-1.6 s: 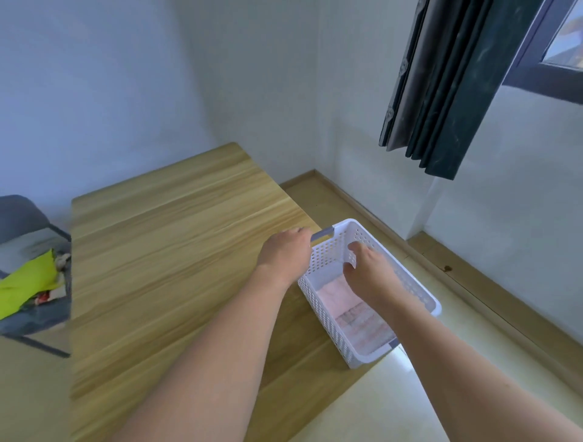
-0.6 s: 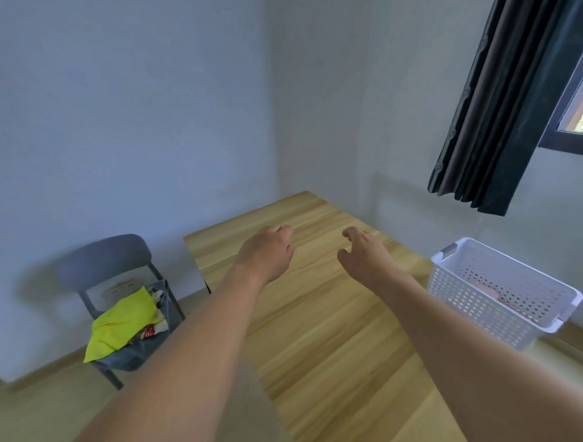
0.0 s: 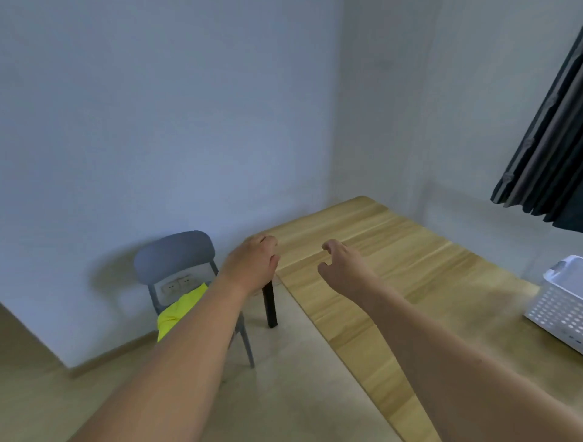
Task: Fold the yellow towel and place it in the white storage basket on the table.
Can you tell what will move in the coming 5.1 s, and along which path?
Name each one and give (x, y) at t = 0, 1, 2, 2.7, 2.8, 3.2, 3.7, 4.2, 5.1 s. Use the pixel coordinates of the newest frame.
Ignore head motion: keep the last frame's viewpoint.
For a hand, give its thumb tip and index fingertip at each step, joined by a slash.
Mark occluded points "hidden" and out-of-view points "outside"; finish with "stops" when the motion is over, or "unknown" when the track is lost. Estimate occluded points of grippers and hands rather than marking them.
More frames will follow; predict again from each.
yellow towel: (178, 312) (178, 312) (191, 321) (151, 324) (138, 328) (105, 363) (114, 375) (117, 389) (126, 389)
left hand: (277, 250)/(275, 239) (140, 225)/(143, 226) (202, 287)/(210, 285) (167, 285)/(162, 289) (154, 292)/(146, 296) (99, 350)/(109, 348) (126, 360)/(128, 362) (139, 359)/(137, 361) (146, 358)/(144, 355)
right hand: (323, 260)/(325, 241) (176, 233)/(186, 226) (212, 308)/(215, 308) (194, 316)/(195, 315) (185, 323)/(187, 326) (146, 362)/(148, 362) (152, 362)/(147, 359) (128, 377)/(143, 365) (141, 375)/(151, 359)

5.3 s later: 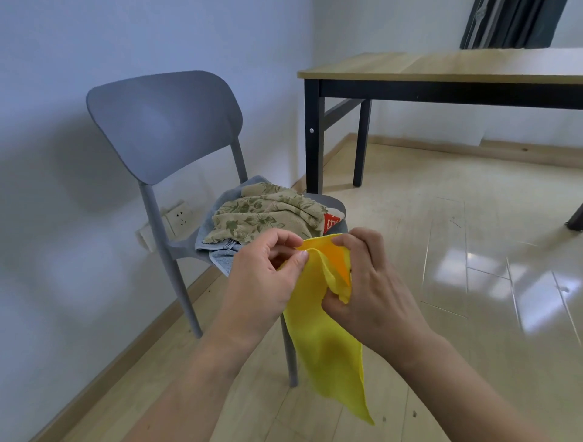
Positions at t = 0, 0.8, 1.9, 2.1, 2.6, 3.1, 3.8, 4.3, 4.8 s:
yellow towel: (323, 333) (331, 360) (283, 271) (274, 226) (220, 22) (281, 261) (282, 243) stops
left hand: (309, 251)/(306, 243) (328, 301)/(321, 298) (227, 104)/(235, 106) (203, 56)/(209, 73) outside (254, 271)/(256, 272) (255, 203)/(259, 204) (256, 205)/(261, 205) (255, 210)/(260, 211)
right hand: (325, 293)/(334, 243) (359, 288)/(348, 290) (363, 129)/(341, 140) (309, 84)/(308, 86) outside (319, 272)/(322, 268) (288, 208)/(294, 208) (291, 212)/(295, 211) (283, 223)/(285, 223)

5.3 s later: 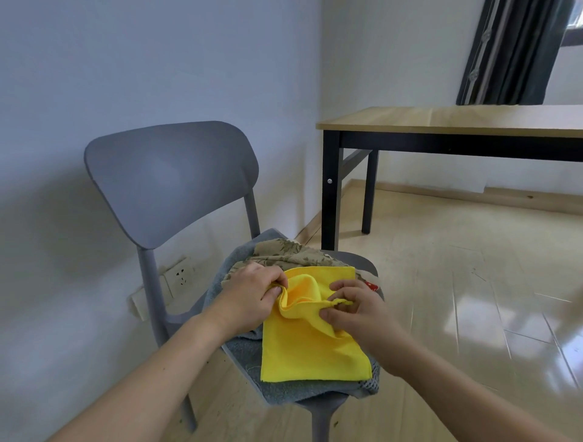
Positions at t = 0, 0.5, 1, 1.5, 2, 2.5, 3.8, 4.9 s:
yellow towel: (310, 333) (303, 337) (310, 330) (314, 330) (318, 326) (317, 308) (311, 359) (325, 284)
left hand: (281, 287)/(289, 287) (279, 286)/(287, 286) (283, 279)/(291, 277) (285, 276)/(292, 278) (285, 269)/(290, 272) (271, 243)/(286, 236) (260, 386)/(267, 376) (277, 247)/(280, 245)
right hand: (316, 311)/(322, 304) (302, 312)/(305, 306) (337, 325)/(340, 319) (323, 294)/(322, 287) (345, 277)/(350, 282) (347, 256)/(335, 240) (358, 375)/(355, 365) (366, 251)/(359, 255)

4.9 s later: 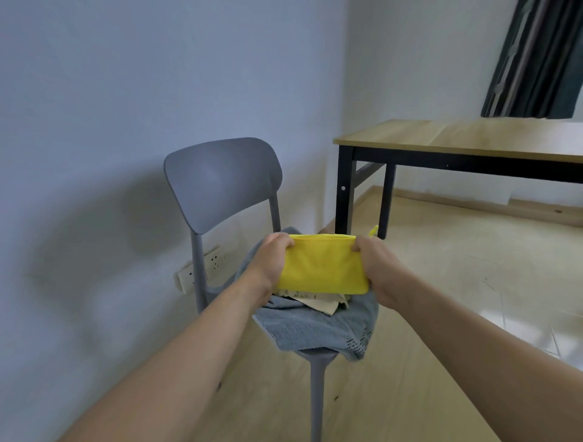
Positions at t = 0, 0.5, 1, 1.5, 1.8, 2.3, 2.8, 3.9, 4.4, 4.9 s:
yellow towel: (322, 264) (344, 227) (426, 16) outside outside outside outside outside outside outside
left hand: (290, 236)/(293, 236) (320, 194)/(317, 211) (385, 1)/(380, 41) outside outside outside outside outside outside outside
right hand: (352, 243)/(348, 246) (369, 195)/(372, 211) outside/(456, 30) outside outside outside outside outside outside outside

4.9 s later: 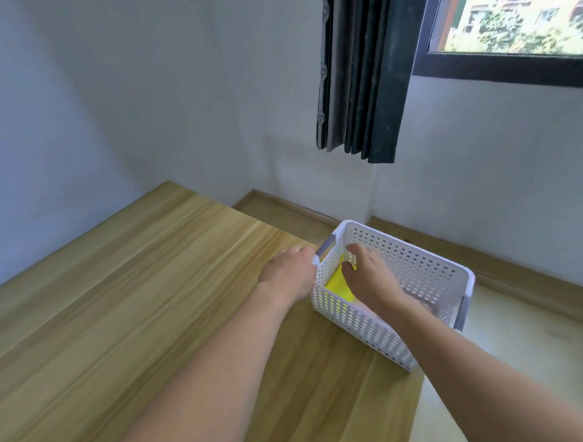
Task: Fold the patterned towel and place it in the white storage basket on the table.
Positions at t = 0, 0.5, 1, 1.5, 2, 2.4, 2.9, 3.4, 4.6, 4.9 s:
left hand: (312, 261)/(308, 257) outside/(28, 337) outside outside outside outside outside outside outside outside
right hand: (347, 260)/(347, 244) (79, 399)/(121, 334) outside outside outside outside outside outside outside outside

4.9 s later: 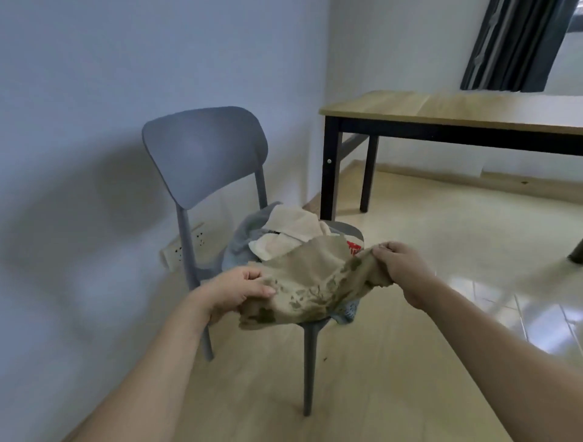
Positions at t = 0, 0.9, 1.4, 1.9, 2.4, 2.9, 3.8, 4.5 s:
green floral patterned towel: (310, 284) (296, 280) (293, 281) (294, 281) (295, 262) (308, 266) (271, 293) (286, 293)
left hand: (275, 295)/(274, 293) (252, 276)/(249, 278) (246, 264)/(237, 277) (245, 269)/(251, 274) (227, 242)/(235, 251) (229, 251)/(237, 247) (245, 247)/(235, 255) (279, 266)/(274, 247)
right hand: (373, 247)/(368, 256) (336, 240)/(332, 247) (333, 251)/(329, 258) (331, 252)/(328, 259) (358, 226)/(350, 232) (371, 211)/(363, 214) (330, 249)/(327, 253) (316, 262)/(298, 265)

